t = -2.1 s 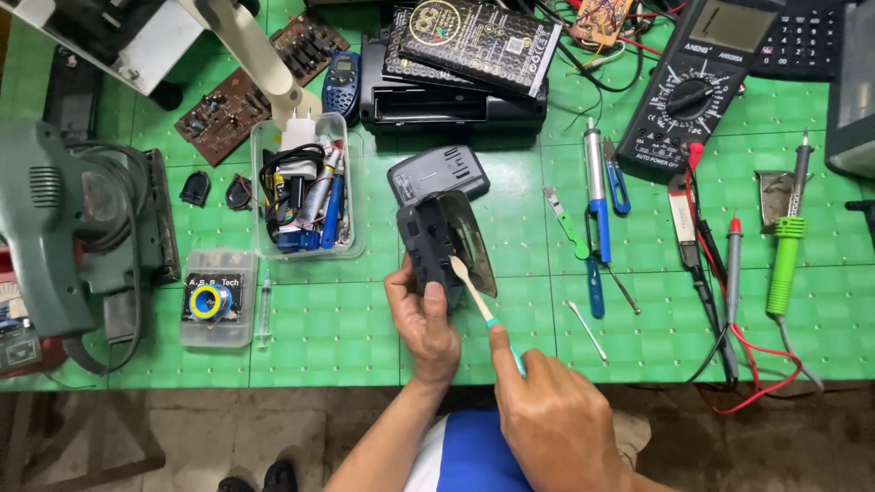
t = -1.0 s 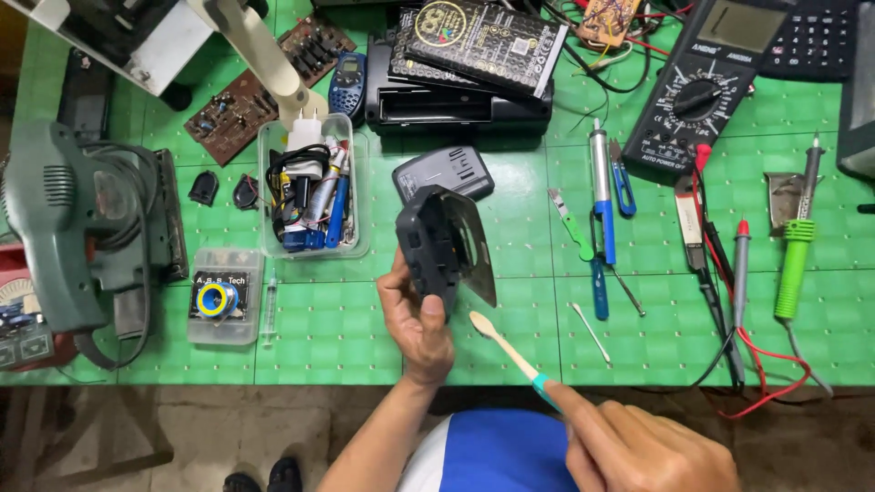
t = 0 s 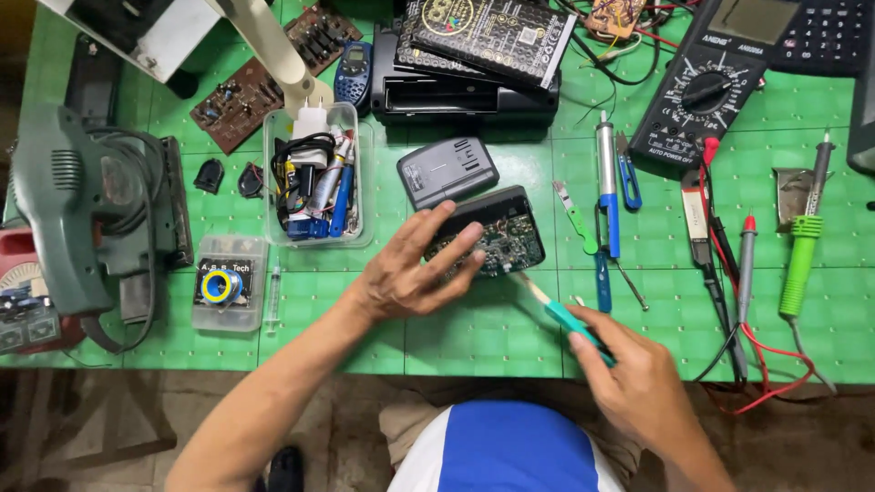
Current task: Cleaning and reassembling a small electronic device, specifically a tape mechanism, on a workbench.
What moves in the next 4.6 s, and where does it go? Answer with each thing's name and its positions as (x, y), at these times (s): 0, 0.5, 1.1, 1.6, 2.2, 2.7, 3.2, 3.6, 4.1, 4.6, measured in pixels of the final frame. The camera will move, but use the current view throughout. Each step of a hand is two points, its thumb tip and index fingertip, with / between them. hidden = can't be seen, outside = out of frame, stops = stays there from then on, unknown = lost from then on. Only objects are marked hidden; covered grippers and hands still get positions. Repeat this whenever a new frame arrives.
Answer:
black cassette player body with exposed circuit board: (487, 236) (493, 258) (466, 225) (482, 240) (482, 243) (488, 248) (489, 245) (477, 239) (454, 252) (461, 271)
teal and white toothbrush: (558, 312) (641, 328) (664, 325) (534, 341) (552, 341) (551, 262) (552, 239) (629, 242) (692, 282) (680, 270)
left hand: (465, 258)/(479, 253) (487, 278)/(485, 277) (431, 243)/(430, 233) (450, 280)/(444, 245) (459, 283)/(447, 245) (469, 277)/(456, 246) (469, 273)/(459, 242) (468, 273)/(451, 241) (460, 281)/(429, 251) (473, 294)/(438, 270)
right hand: (576, 343)/(568, 310) (671, 372)/(664, 341) (694, 365)/(699, 328) (567, 385)/(557, 351) (605, 385)/(580, 345) (593, 303)/(567, 273) (597, 262)/(551, 249) (677, 279)/(649, 249) (693, 338)/(702, 297) (654, 319)/(667, 298)

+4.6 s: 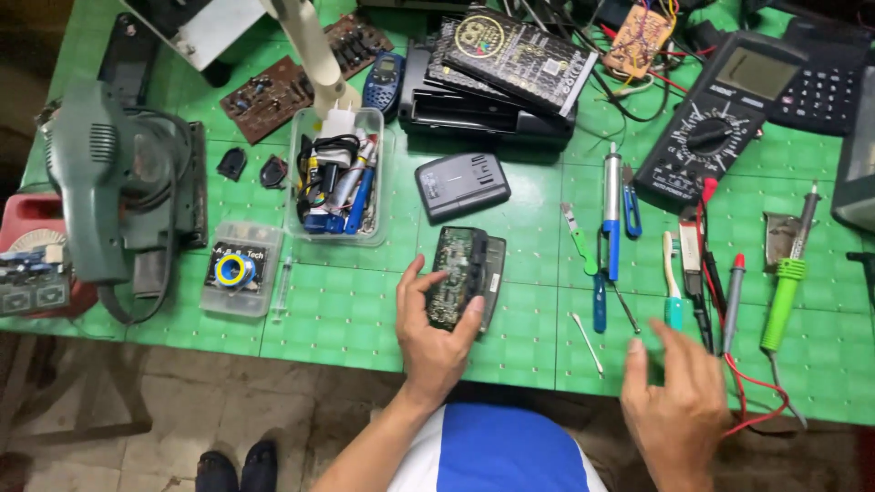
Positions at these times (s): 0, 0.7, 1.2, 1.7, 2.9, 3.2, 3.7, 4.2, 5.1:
black cassette player body with exposed circuit board: (465, 279) (467, 268) (475, 268) (493, 270) (513, 286) stops
dark gray plastic back cover: (462, 186) (462, 186) (462, 186) (462, 186) (464, 184) (495, 214) (482, 257) (412, 338) (464, 266)
left hand: (476, 300)/(445, 275) (495, 293)/(460, 270) (509, 297)/(468, 272) (524, 333)/(499, 300) (440, 208)/(442, 203) (445, 228)/(451, 231) (420, 237)/(428, 265) (387, 357)/(401, 256) (427, 229)/(484, 209)
right hand: (641, 341)/(655, 322) (510, 303)/(509, 285) (510, 293)/(512, 273) (529, 260)/(525, 245) (505, 197)/(497, 184) (546, 234)/(543, 221) (519, 301)/(531, 280) (464, 362)/(464, 356) (667, 316)/(699, 303)

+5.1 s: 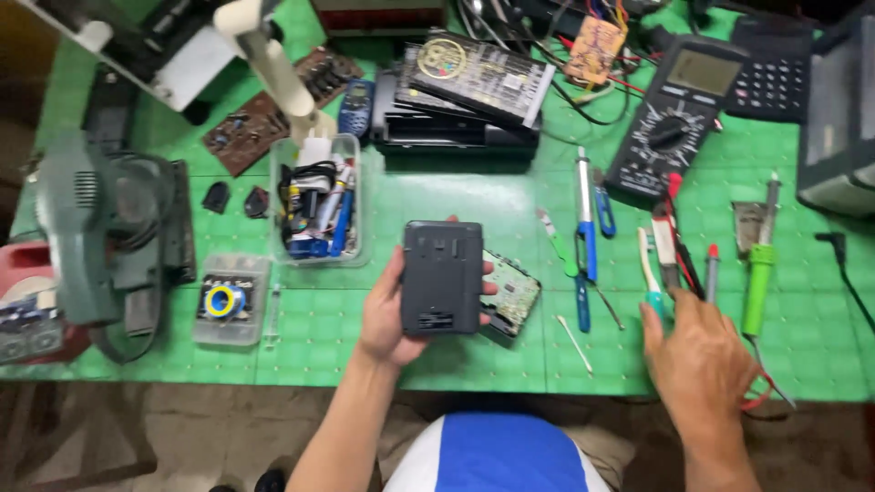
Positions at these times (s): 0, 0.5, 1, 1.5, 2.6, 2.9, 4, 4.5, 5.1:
dark gray plastic back cover: (442, 277) (429, 265) (433, 280) (450, 253) (439, 239) (456, 215) (432, 205) (445, 209) (454, 172)
teal and white toothbrush: (654, 294) (633, 280) (508, 329) (518, 275) (535, 270) (528, 275) (531, 219) (543, 226) (629, 291)
left hand: (402, 245)/(456, 222) (383, 234)/(435, 202) (398, 246)/(442, 219) (417, 216)/(461, 192) (408, 200)/(451, 179) (428, 178)/(478, 163) (405, 162)/(455, 147) (420, 166)/(470, 154) (424, 127)/(472, 116)
right hand: (647, 309)/(675, 294) (644, 308)/(639, 274) (533, 343)/(503, 318) (543, 293)/(524, 267) (559, 286)/(546, 259) (549, 285)/(535, 264) (540, 231)/(529, 208) (555, 236)/(544, 214) (645, 301)/(646, 281)

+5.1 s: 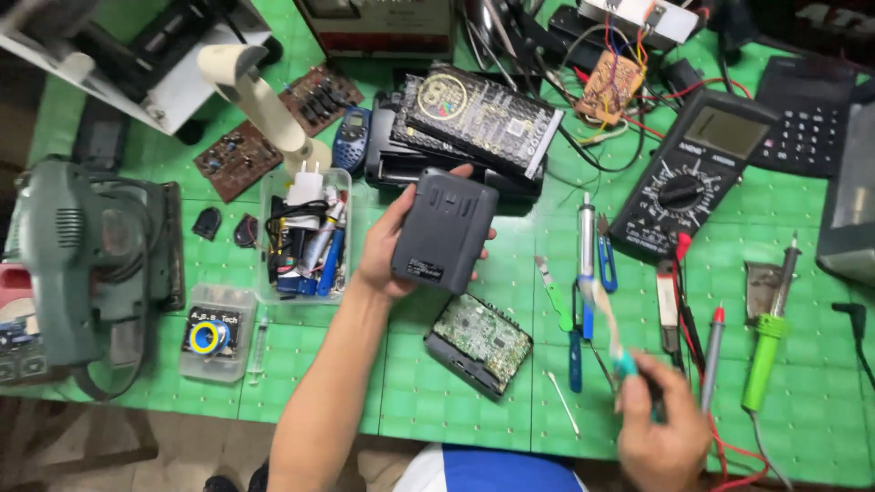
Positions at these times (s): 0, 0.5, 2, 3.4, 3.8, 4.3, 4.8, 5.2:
dark gray plastic back cover: (444, 230) (427, 229) (419, 238) (446, 257) (454, 259) (443, 247) (474, 241) (480, 226)
teal and white toothbrush: (622, 359) (607, 392) (616, 373) (521, 296) (521, 260) (544, 275) (533, 266) (550, 212)
left hand: (413, 185)/(467, 170) (391, 191)/(443, 168) (377, 200)/(441, 177) (408, 218)/(458, 181) (421, 224)/(467, 193) (402, 212)/(446, 173) (441, 228)/(449, 189) (396, 205)/(441, 206)
right hand: (637, 378)/(640, 355) (615, 407)/(620, 389) (622, 392)/(624, 378) (533, 323)/(536, 300) (534, 286)/(536, 262) (549, 302)/(558, 277) (524, 282)/(524, 278) (530, 246)/(540, 273)

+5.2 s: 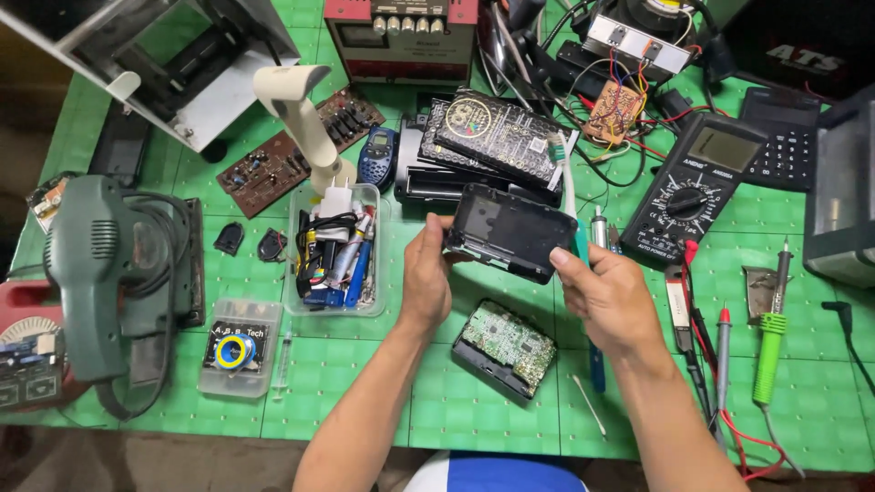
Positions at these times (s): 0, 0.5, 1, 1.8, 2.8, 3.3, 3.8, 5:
dark gray plastic back cover: (510, 234) (482, 254) (481, 255) (454, 243) (469, 246) (467, 248) (472, 252) (480, 257)
teal and white toothbrush: (574, 219) (537, 218) (532, 221) (543, 304) (491, 271) (527, 273) (663, 352) (651, 347)
white cotton swab: (589, 405) (589, 405) (589, 405) (589, 405) (589, 405) (589, 405) (589, 405) (565, 342)
left hand: (431, 216)/(471, 217) (409, 212)/(493, 186) (416, 219)/(493, 195) (384, 222)/(462, 187) (408, 217)/(480, 192) (407, 219)/(484, 194) (403, 220)/(491, 196) (413, 224)/(500, 203)
right hand: (557, 251)/(567, 276) (530, 240)/(545, 270) (527, 242)/(542, 273) (558, 335)/(559, 306) (497, 292)/(487, 276) (524, 306)/(520, 278) (667, 378)/(683, 370) (577, 352)/(570, 345)

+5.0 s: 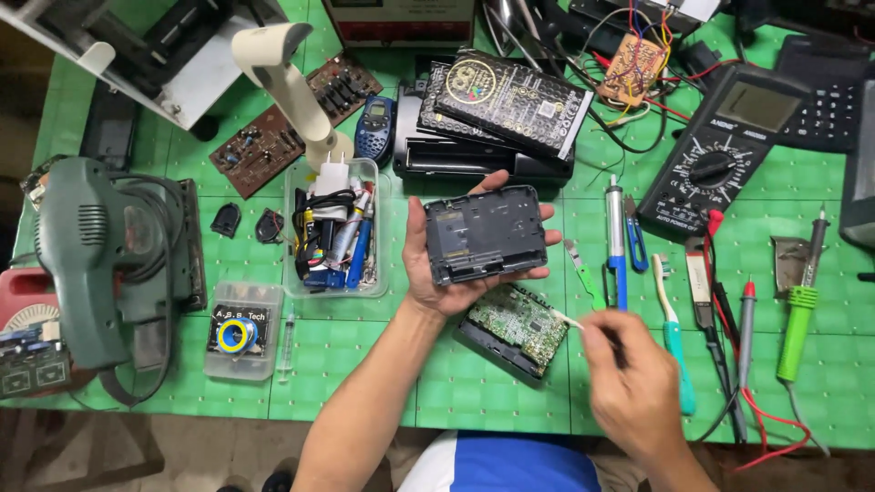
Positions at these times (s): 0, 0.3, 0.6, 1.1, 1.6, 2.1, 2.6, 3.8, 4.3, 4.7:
white cotton swab: (577, 324) (530, 279) (524, 279) (522, 278) (525, 274) (520, 274) (519, 273) (643, 348) (640, 341) hidden
blue-handled screwdriver: (608, 303) (608, 303) (608, 303) (608, 303) (608, 303) (608, 303) (608, 303) (608, 303) (608, 303) (630, 330)
left hand: (412, 201)/(506, 176) (414, 205)/(507, 176) (417, 207)/(511, 179) (422, 208)/(515, 179) (426, 213)/(511, 177) (428, 215)/(511, 178) (427, 214)/(509, 176) (409, 205)/(500, 169) (411, 204)/(500, 171) (408, 196)/(499, 169)
right hand: (589, 334)/(582, 326) (539, 282)/(534, 283) (529, 279)/(525, 282) (522, 272)/(515, 282) (512, 278)/(504, 270) (514, 274)/(504, 265) (512, 272)/(503, 266) (663, 364)/(657, 352) (640, 353)/(646, 351) (632, 345)/(647, 344)

